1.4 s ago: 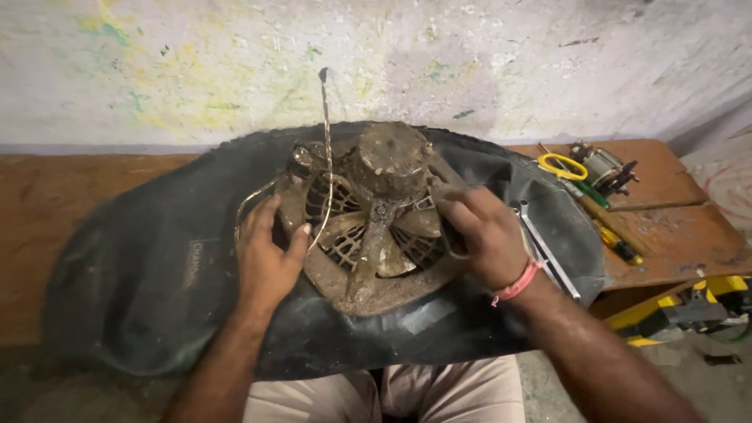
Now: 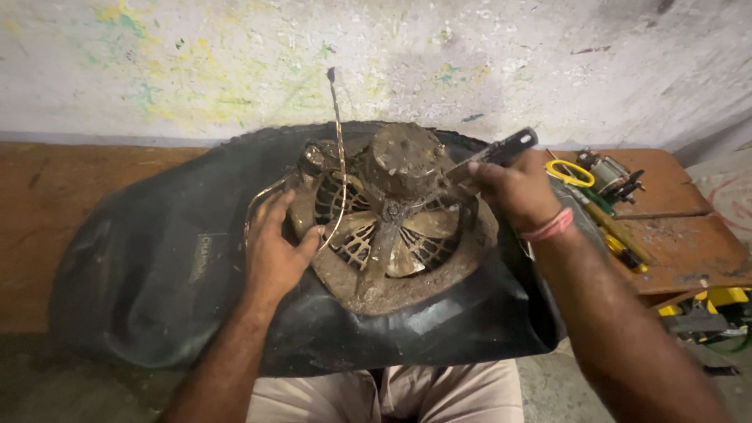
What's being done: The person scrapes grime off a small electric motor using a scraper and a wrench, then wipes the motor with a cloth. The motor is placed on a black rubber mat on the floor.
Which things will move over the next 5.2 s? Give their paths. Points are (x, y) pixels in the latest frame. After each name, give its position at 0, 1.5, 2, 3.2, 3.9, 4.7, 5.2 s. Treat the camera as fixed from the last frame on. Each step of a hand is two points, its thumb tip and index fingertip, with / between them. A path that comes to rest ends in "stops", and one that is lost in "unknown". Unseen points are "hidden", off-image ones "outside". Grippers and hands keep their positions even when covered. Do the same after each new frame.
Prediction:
black-handled scraper knife: (484, 157) (476, 188) (483, 179) (518, 162) (471, 213) (474, 163) (478, 155)
right hand: (474, 168)/(470, 173) (452, 185)/(468, 184) (478, 164)/(466, 166) (503, 152)/(492, 157) (462, 217)/(456, 194) (460, 166)/(467, 171) (465, 158)/(467, 163)

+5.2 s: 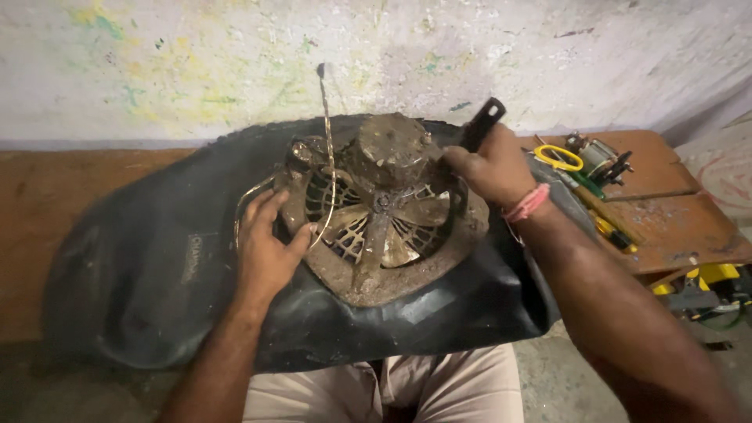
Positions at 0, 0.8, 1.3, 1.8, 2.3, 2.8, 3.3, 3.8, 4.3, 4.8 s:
black-handled scraper knife: (465, 143) (466, 140) (454, 149) (451, 164) (463, 154) (455, 176) (453, 172) (473, 164) (463, 185) (464, 148)
right hand: (454, 147)/(456, 151) (447, 142)/(454, 147) (438, 158)/(445, 156) (435, 157)/(442, 156) (451, 140)/(464, 144) (446, 179)/(446, 170) (453, 184)/(444, 164) (468, 168)/(464, 159) (454, 183)/(451, 168) (457, 155)/(453, 157)

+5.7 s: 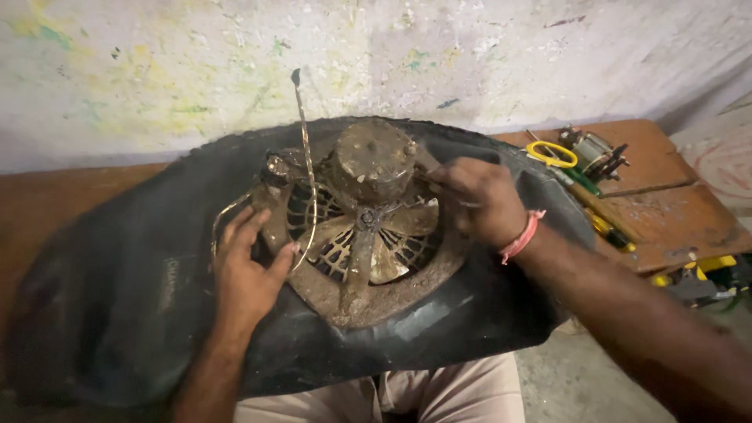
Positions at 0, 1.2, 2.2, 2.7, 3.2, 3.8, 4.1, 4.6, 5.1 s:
black-handled scraper knife: (444, 188) (438, 181) (456, 198) (436, 187) (432, 175) (446, 168) (447, 165) (446, 154) (430, 183)
right hand: (437, 188)/(432, 176) (432, 186)/(430, 175) (467, 200)/(462, 192) (442, 195)/(433, 182) (432, 187)/(422, 177) (446, 167)/(441, 178) (445, 168)/(441, 177) (440, 161)/(435, 163) (437, 217)/(423, 189)

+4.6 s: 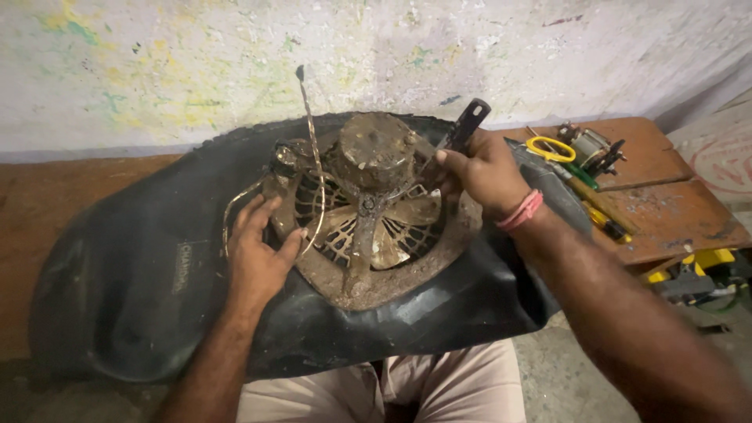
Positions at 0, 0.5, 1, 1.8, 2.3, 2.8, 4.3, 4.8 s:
black-handled scraper knife: (447, 148) (431, 174) (452, 179) (444, 178) (445, 162) (474, 169) (447, 167) (442, 171)
right hand: (440, 154)/(436, 156) (437, 207)/(424, 180) (462, 176)/(449, 165) (442, 181)/(439, 180) (433, 183)/(437, 177) (482, 186)/(469, 162) (470, 176)/(469, 164) (441, 178)/(456, 176)

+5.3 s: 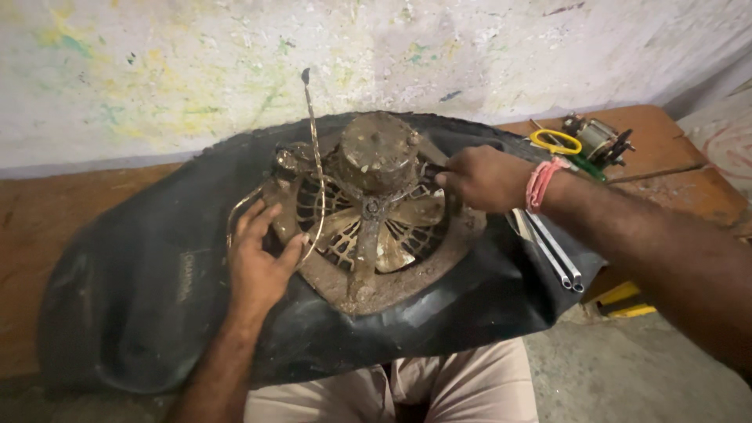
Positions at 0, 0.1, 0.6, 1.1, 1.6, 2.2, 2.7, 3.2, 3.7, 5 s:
black-handled scraper knife: (435, 170) (435, 169) (432, 173) (441, 196) (447, 195) (432, 162) (433, 162) (441, 172) (466, 139) (452, 156)
right hand: (435, 179)/(452, 190) (432, 179)/(447, 181) (429, 183)/(451, 172) (438, 229)/(443, 208) (453, 208)/(450, 198) (453, 180)/(442, 159) (441, 174)/(459, 176) (453, 189)/(468, 183) (469, 149)/(465, 140) (443, 160)/(445, 161)

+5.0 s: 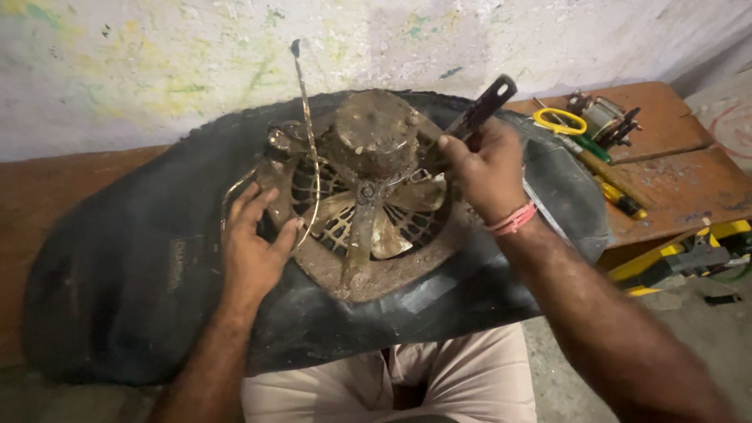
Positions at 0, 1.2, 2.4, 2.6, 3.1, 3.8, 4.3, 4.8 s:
right hand: (446, 139)/(448, 139) (446, 140)/(450, 134) (445, 143)/(445, 147) (445, 155)/(446, 155) (438, 152)/(441, 154) (442, 152)/(438, 153) (441, 146)/(441, 143) (438, 144)/(440, 135)

